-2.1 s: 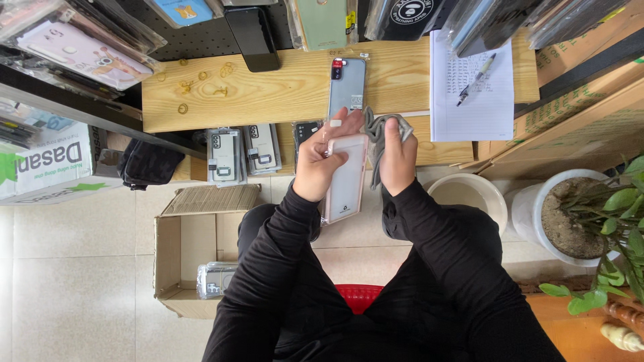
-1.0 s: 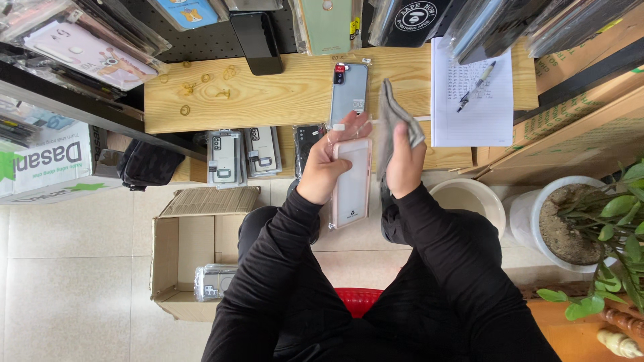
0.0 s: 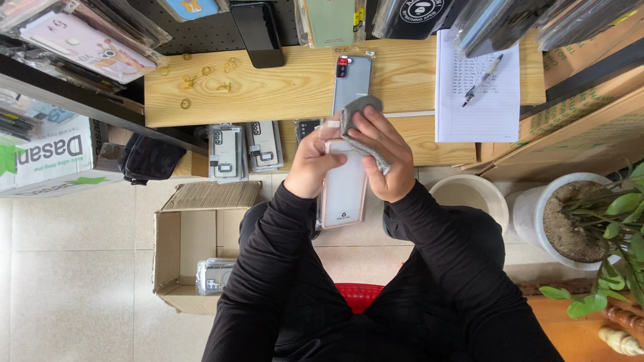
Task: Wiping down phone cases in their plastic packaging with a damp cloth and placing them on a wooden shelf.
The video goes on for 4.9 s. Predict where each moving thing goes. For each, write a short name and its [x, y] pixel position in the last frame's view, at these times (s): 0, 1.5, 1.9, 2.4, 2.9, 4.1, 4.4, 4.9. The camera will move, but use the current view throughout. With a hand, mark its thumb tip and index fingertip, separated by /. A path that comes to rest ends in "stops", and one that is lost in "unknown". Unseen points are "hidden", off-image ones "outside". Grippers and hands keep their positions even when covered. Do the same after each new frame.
pink phone case in plastic sleeve: [343, 182] [349, 185] [346, 196] [339, 177] [340, 159] [347, 154] [347, 176] [362, 173]
grey cleaning cloth: [360, 125] [363, 125] [359, 136] [373, 138] [415, 122] [375, 127] [349, 127] [384, 119]
left hand: [347, 161]/[350, 125] [353, 166]/[359, 143] [356, 168]/[361, 147] [336, 158]/[339, 109] [335, 143]/[343, 114] [344, 145]/[339, 96] [349, 154]/[359, 114] [361, 167]/[365, 116]
right hand: [364, 165]/[349, 135] [359, 168]/[341, 135] [344, 184]/[328, 148] [379, 148]/[364, 126] [461, 115]/[453, 109] [382, 148]/[380, 166] [351, 153]/[347, 120] [389, 119]/[383, 104]

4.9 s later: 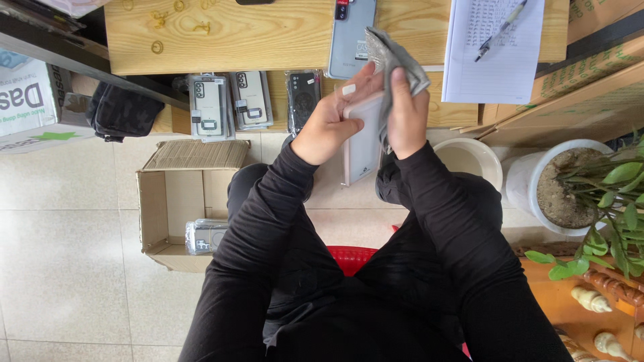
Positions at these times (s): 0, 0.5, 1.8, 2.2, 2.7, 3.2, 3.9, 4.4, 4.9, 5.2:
pink phone case in plastic sleeve: [363, 137] [352, 152] [349, 120] [373, 118] [328, 61] [371, 148] [371, 119] [329, 52] [352, 140] [379, 132]
grey cleaning cloth: [392, 72] [357, 81] [380, 78] [415, 63] [338, 106] [385, 80] [417, 70] [344, 105] [359, 80] [410, 56]
left hand: [362, 129]/[372, 68] [356, 125]/[365, 99] [340, 78]/[346, 75] [371, 101]/[375, 61] [289, 57]/[339, 45] [379, 105]/[406, 104] [378, 103]/[367, 77] [296, 51]/[325, 43] [352, 97]/[369, 96] [379, 151]/[396, 106]
right hand: [399, 73]/[392, 54] [353, 128]/[334, 92] [380, 99]/[381, 55] [433, 64]/[430, 56] [312, 157]/[304, 113] [376, 103]/[372, 62] [455, 64]/[429, 56] [325, 151]/[314, 109] [352, 120]/[347, 74] [438, 66]/[429, 23]

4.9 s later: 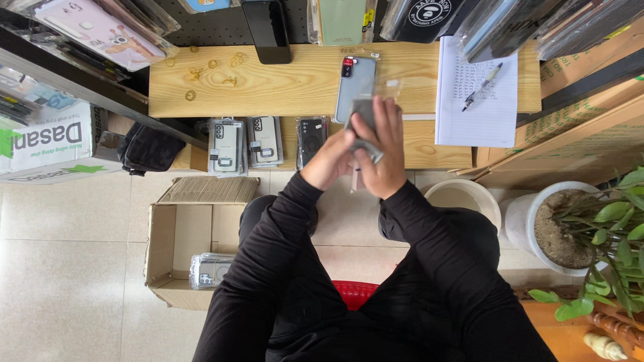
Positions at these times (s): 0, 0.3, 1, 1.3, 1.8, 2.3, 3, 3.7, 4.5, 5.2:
pink phone case in plastic sleeve: [357, 173] [381, 166] [362, 89] [366, 86] [367, 84] [363, 87] [364, 73] stops
grey cleaning cloth: [363, 123] [405, 105] [438, 115] [441, 115] [435, 114] [422, 122] [365, 127] [360, 127] [363, 139] [412, 121]
left hand: [357, 137]/[371, 137] [381, 183]/[395, 145] [354, 98]/[355, 84] [361, 106]/[358, 80] [359, 128]/[356, 81] [363, 135]/[354, 86] [349, 118]/[342, 121] [354, 119]/[341, 116] [346, 110]/[335, 112] [334, 162]/[310, 141]
right hand: [357, 155]/[353, 118] [428, 113]/[419, 80] [477, 94]/[459, 96] [481, 87]/[461, 94] [474, 89]/[457, 98] [465, 104]/[450, 109] [394, 125]/[395, 114] [394, 134]/[393, 127] [401, 110]/[374, 112] [453, 101]/[430, 99]

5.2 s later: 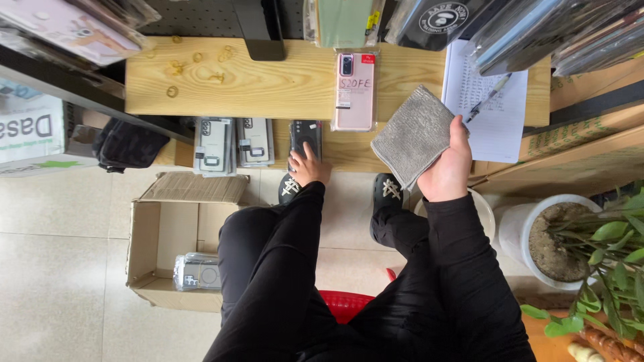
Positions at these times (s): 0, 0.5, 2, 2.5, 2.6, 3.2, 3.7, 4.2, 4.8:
grey cleaning cloth: [415, 136] [413, 131] [412, 132] [391, 119] [377, 127] [374, 170] [394, 131] [338, 171] [422, 137]
black phone case in plastic sleeve: [306, 141] [309, 141] [360, 135] [357, 180] [349, 169] [322, 124] [362, 192] [316, 116] [378, 148]
left hand: [329, 168]/[305, 145] [330, 166]/[296, 148] [360, 149]/[360, 125] [354, 148]/[373, 133] [340, 139]/[364, 124] [306, 126]/[311, 98] [349, 153]/[376, 143] [288, 121]/[296, 90] [367, 168]/[369, 141]
right hand: [461, 118]/[435, 112] [459, 111]/[433, 107] [434, 130]/[426, 124] [359, 177]/[360, 133] [348, 188]/[345, 144] [410, 153]/[406, 152] [354, 181]/[365, 133] [325, 217]/[311, 187] [446, 147]/[422, 119]

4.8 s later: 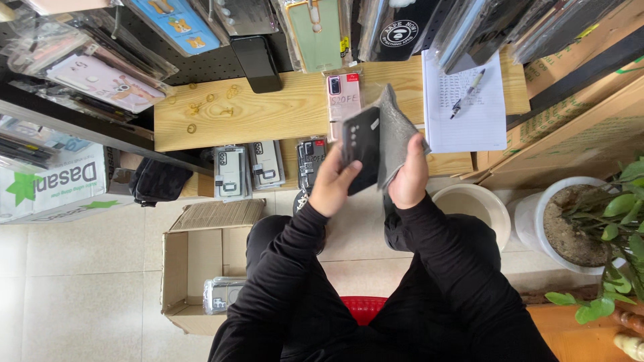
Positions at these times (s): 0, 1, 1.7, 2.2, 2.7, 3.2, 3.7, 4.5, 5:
grey cleaning cloth: [396, 135] [389, 144] [387, 151] [383, 155] [387, 135] [372, 140] [360, 158] [401, 129] [323, 185]
black phone case in plastic sleeve: [361, 150] [337, 137] [341, 142] [335, 136] [315, 136] [350, 155] [328, 131] [371, 173] [314, 142]
left hand: [354, 168]/[353, 144] [348, 160]/[347, 153] [355, 157]/[357, 160] [347, 159]/[349, 170] [308, 146]/[312, 133] [355, 164]/[357, 144] [314, 142]/[327, 128] [363, 171]/[375, 149] [303, 138]/[320, 125]
right hand: [416, 140]/[396, 120] [402, 134]/[389, 132] [385, 143]/[375, 138] [381, 147]/[375, 146] [393, 144]/[384, 132] [371, 157]/[370, 121] [346, 205]/[334, 160] [416, 133]/[405, 121] [323, 217]/[315, 185]

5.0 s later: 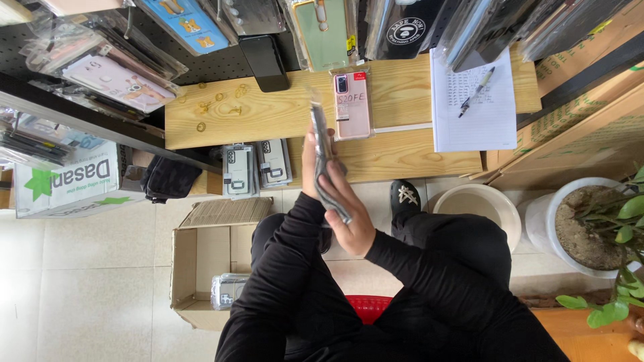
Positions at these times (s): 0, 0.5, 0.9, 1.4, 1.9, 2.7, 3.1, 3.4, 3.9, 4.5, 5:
grey cleaning cloth: [328, 183] [374, 150] [333, 188] [353, 162] [395, 135] [355, 165] [376, 141] [393, 133] [329, 177] [366, 139] [356, 150]
black phone case in plastic sleeve: [320, 141] [361, 179] [314, 143] [344, 152] [380, 177] [349, 153] [353, 183] [361, 185] [315, 145] [361, 190] [352, 200]
left hand: [308, 137]/[326, 125] [360, 157]/[365, 135] [295, 122]/[328, 126] [334, 149]/[333, 115] [372, 172]/[383, 145] [354, 181]/[351, 147] [339, 169]/[356, 164] [357, 165]/[369, 141] [289, 134]/[292, 113] [365, 174]/[363, 142] [358, 168]/[363, 152]
right hand: [328, 214]/[320, 183] [385, 166]/[376, 126] [334, 216]/[325, 179] [358, 189]/[348, 153] [414, 148]/[400, 114] [346, 197]/[337, 154] [372, 164]/[366, 126] [401, 131]/[384, 125] [313, 221]/[308, 186] [373, 160]/[367, 124] [348, 192]/[335, 161]

